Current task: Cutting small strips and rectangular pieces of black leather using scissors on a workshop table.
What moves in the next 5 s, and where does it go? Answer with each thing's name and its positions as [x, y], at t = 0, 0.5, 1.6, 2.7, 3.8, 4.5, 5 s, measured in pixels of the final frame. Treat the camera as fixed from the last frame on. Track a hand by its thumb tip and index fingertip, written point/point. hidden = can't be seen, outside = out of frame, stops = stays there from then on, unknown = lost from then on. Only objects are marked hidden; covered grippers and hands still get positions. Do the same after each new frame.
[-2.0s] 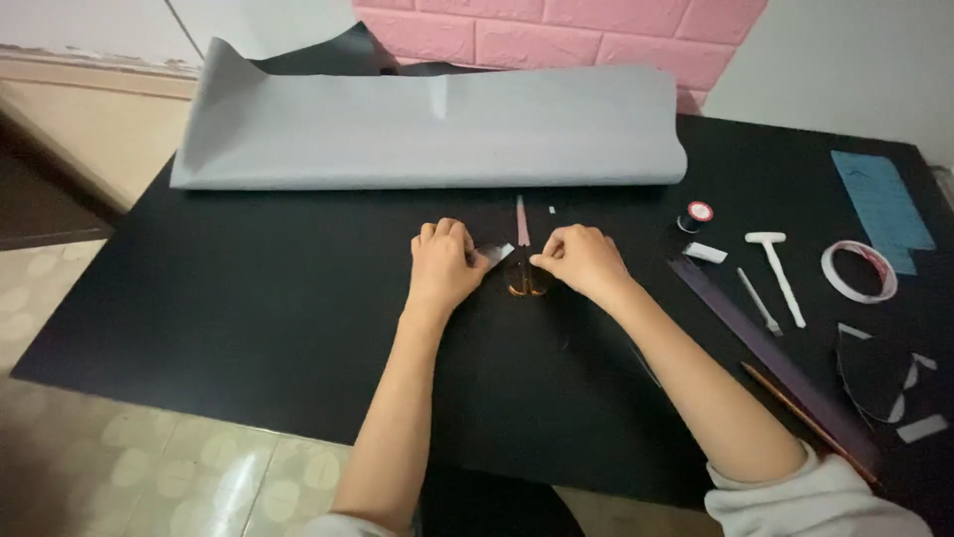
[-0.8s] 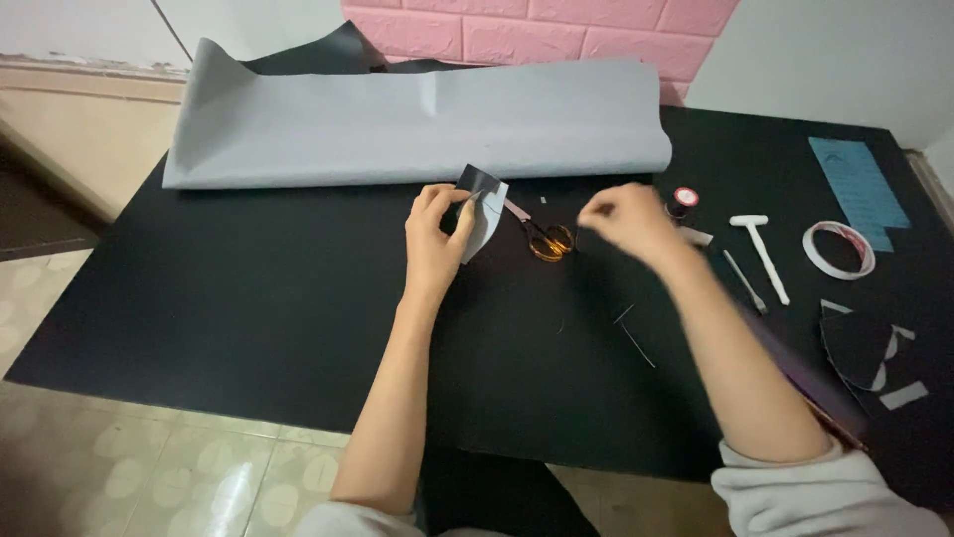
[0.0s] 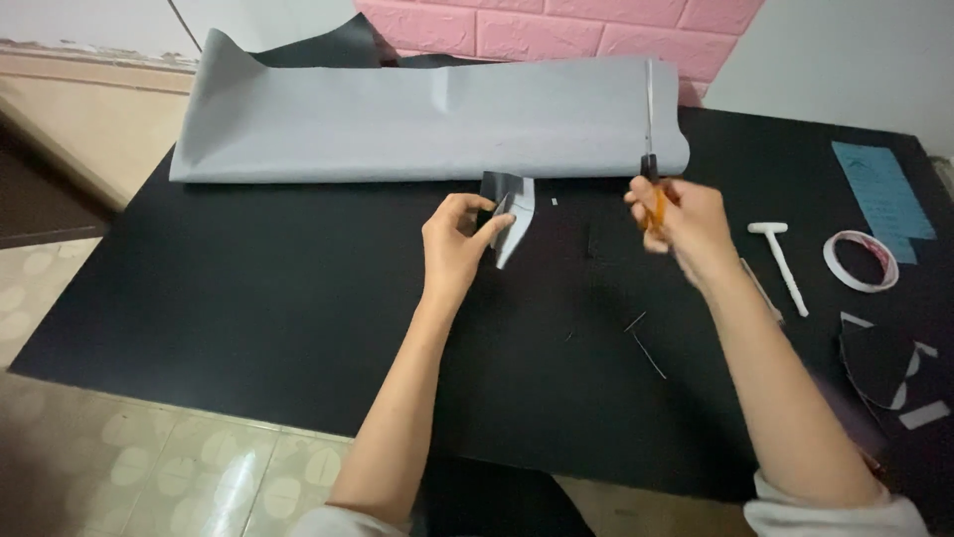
orange-handled scissors: [650, 161] [554, 275] [551, 268] stops
black and grey leather card holder piece: [508, 213] [505, 220] [515, 233] stops
left hand: [506, 218]/[491, 208] [492, 214]/[492, 205] [499, 223]/[504, 225] stops
right hand: [631, 180]/[632, 200] [531, 298]/[551, 333] [554, 313]/[567, 325] stops

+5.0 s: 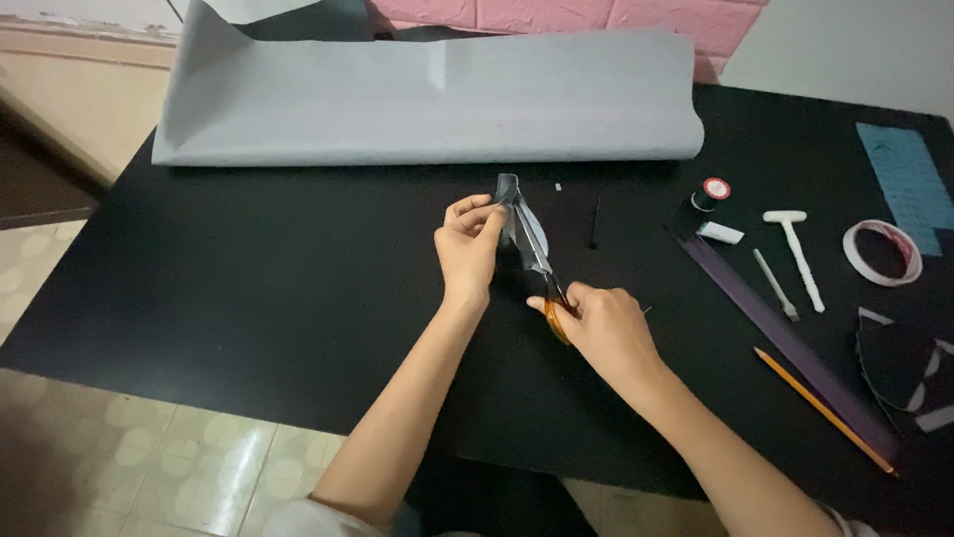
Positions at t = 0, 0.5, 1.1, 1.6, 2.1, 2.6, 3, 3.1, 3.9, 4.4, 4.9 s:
orange-handled scissors: [546, 272] [545, 271] [542, 273] [547, 273] [544, 273] [547, 271] [546, 272] [546, 272] [638, 230] [803, 215] [793, 236]
black and grey leather card holder piece: [519, 222] [520, 223] [519, 223] [520, 223] [517, 222] [520, 222] [522, 224] [523, 224] [492, 198] [501, 203] [526, 223]
left hand: [503, 216]/[505, 211] [505, 214]/[507, 209] [504, 213]/[505, 209] [505, 214]/[506, 209] [502, 213]/[505, 207] [508, 213]/[509, 208] [507, 214]/[510, 210] [507, 214]/[510, 210] [484, 190]/[472, 188] [494, 196]/[486, 213] [512, 201]/[517, 207]
right hand: [551, 304]/[567, 323] [540, 306]/[566, 325] [537, 311]/[560, 326] [543, 307]/[570, 327] [546, 311]/[566, 328] [544, 307]/[564, 325] [539, 310]/[561, 329] [539, 310]/[560, 328] [634, 250]/[641, 278] [787, 234]/[788, 267] [788, 243]/[803, 248]

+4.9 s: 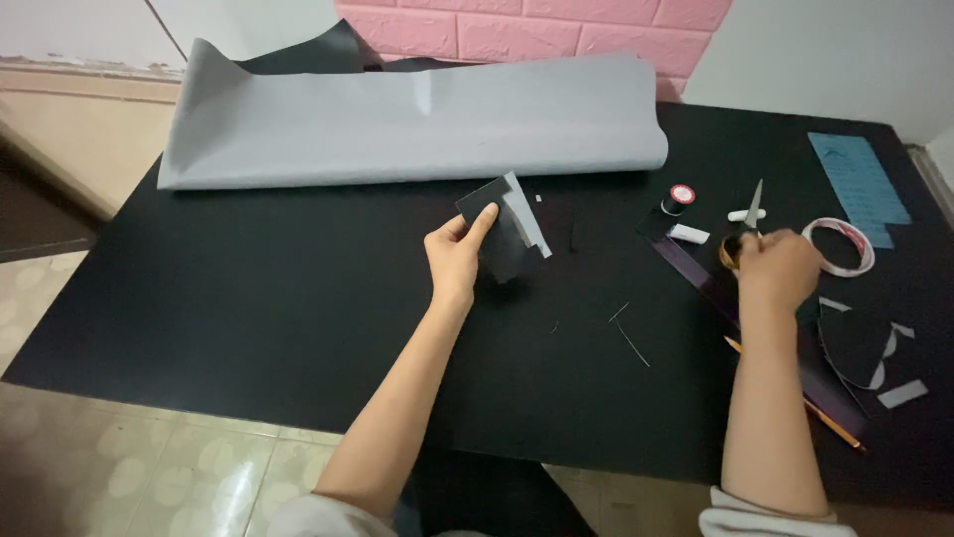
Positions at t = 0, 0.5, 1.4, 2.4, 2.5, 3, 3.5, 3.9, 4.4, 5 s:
black and grey leather card holder piece: [505, 227] [538, 235] [572, 271] [574, 290] [575, 294] [580, 292] [579, 292] [575, 282] [579, 289] [579, 289]
left hand: [492, 207]/[497, 213] [529, 219]/[521, 215] [539, 248]/[561, 235] [559, 268]/[566, 259] [555, 271]/[562, 264] [558, 261]/[571, 261] [559, 261]/[563, 260] [548, 251]/[554, 257] [551, 268]/[554, 261] [549, 266]/[554, 266]
right hand: [747, 239]/[762, 243] [555, 255]/[554, 273] [605, 258]/[591, 245] [598, 268]/[590, 266] [602, 273]/[593, 269] [605, 270]/[601, 272] [607, 267]/[599, 269] [643, 222]/[614, 245] [605, 260]/[600, 268] [607, 261]/[601, 265]

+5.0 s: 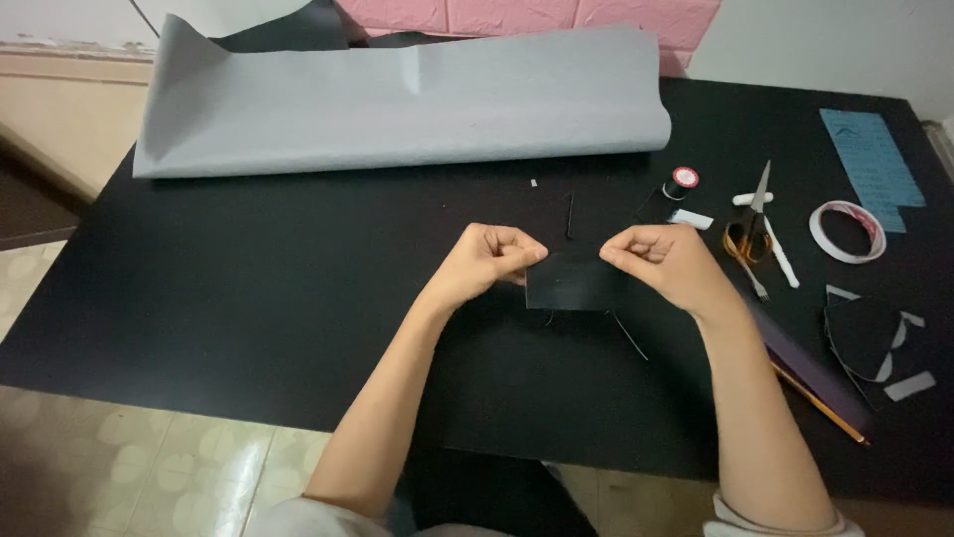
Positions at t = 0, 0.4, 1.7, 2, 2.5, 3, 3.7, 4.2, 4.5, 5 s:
black and grey leather card holder piece: [575, 280] [566, 302] [527, 209] [537, 210] [544, 235] [557, 242] [554, 238] [557, 236] [571, 214] [538, 233]
small black leather rectangle: [580, 216] [580, 216] [588, 167] [577, 195] [593, 239] stops
left hand: [544, 257]/[549, 256] [552, 272]/[556, 276] [505, 216]/[500, 207] [519, 217]/[513, 207] [518, 223]/[520, 217] [527, 219]/[535, 227] [511, 203]/[513, 239] [499, 195]/[522, 237] [495, 200]/[520, 216] [493, 201]/[504, 208]
right hand: [604, 251]/[599, 256] [583, 275]/[580, 279] [594, 163]/[602, 166] [557, 200]/[571, 203] [618, 174]/[608, 174] [587, 191]/[582, 191] [604, 184]/[590, 197] [578, 203]/[579, 209] [612, 184]/[608, 190] [567, 238]/[575, 248]

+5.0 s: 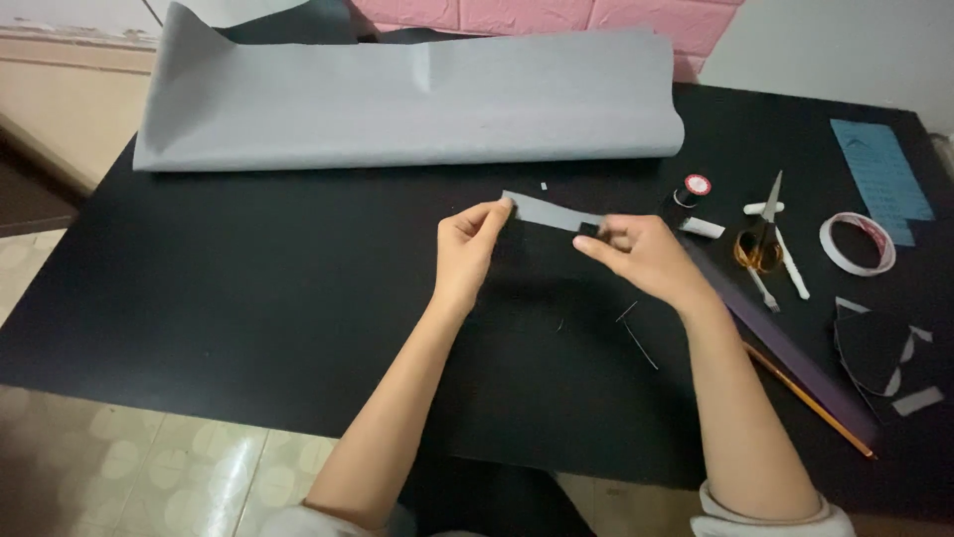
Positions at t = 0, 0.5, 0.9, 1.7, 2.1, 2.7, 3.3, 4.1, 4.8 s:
orange-handled scissors: [765, 227] [770, 227] [801, 187] [629, 258] stops
black and grey leather card holder piece: [552, 239] [537, 254] [569, 260] [583, 219] [581, 221] [578, 219] [578, 216] [583, 222] [587, 228]
left hand: [506, 205]/[517, 213] [512, 208]/[506, 205] [533, 219]/[538, 202] [571, 188]/[565, 164] [569, 190]/[562, 168] [566, 188]/[560, 163] [568, 186]/[561, 165] [574, 193]/[568, 173] [583, 196]/[576, 173]
right hand: [581, 245]/[588, 255] [750, 242]/[768, 259] [769, 236]/[776, 236] [629, 312]/[658, 297] [629, 308]/[661, 299] [635, 314]/[660, 298] [633, 314]/[652, 304] [628, 317]/[661, 308] [629, 310]/[666, 303]

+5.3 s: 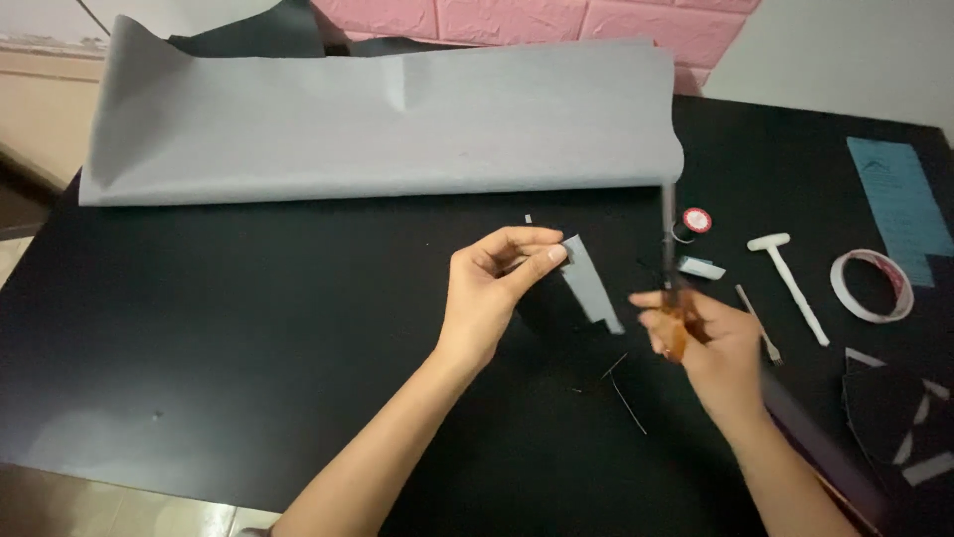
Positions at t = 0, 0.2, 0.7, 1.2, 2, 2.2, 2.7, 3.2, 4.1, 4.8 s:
orange-handled scissors: [671, 283] [631, 286] [709, 258] [636, 305] [629, 307] [628, 307] [628, 307] [621, 315] [620, 315] [695, 278]
black and grey leather card holder piece: [569, 301] [565, 298] [610, 269] [541, 215] [526, 209] [527, 208] [532, 212] [535, 210] [529, 205] [522, 208]
left hand: [566, 254]/[559, 237] [563, 247]/[560, 239] [623, 325]/[623, 311] [588, 268]/[584, 261] [569, 263]/[560, 276] [565, 264]/[542, 287] [571, 267]/[547, 285] [570, 269]/[558, 275] [569, 266]/[540, 282] [567, 258]/[543, 278]
right hand: [638, 317]/[639, 314] [608, 332]/[616, 325] [653, 295]/[665, 310] [633, 344]/[669, 342] [614, 358]/[679, 358] [617, 362]/[673, 344] [616, 361]/[679, 354] [608, 374]/[675, 367] [615, 372]/[659, 367] [669, 321]/[677, 325]

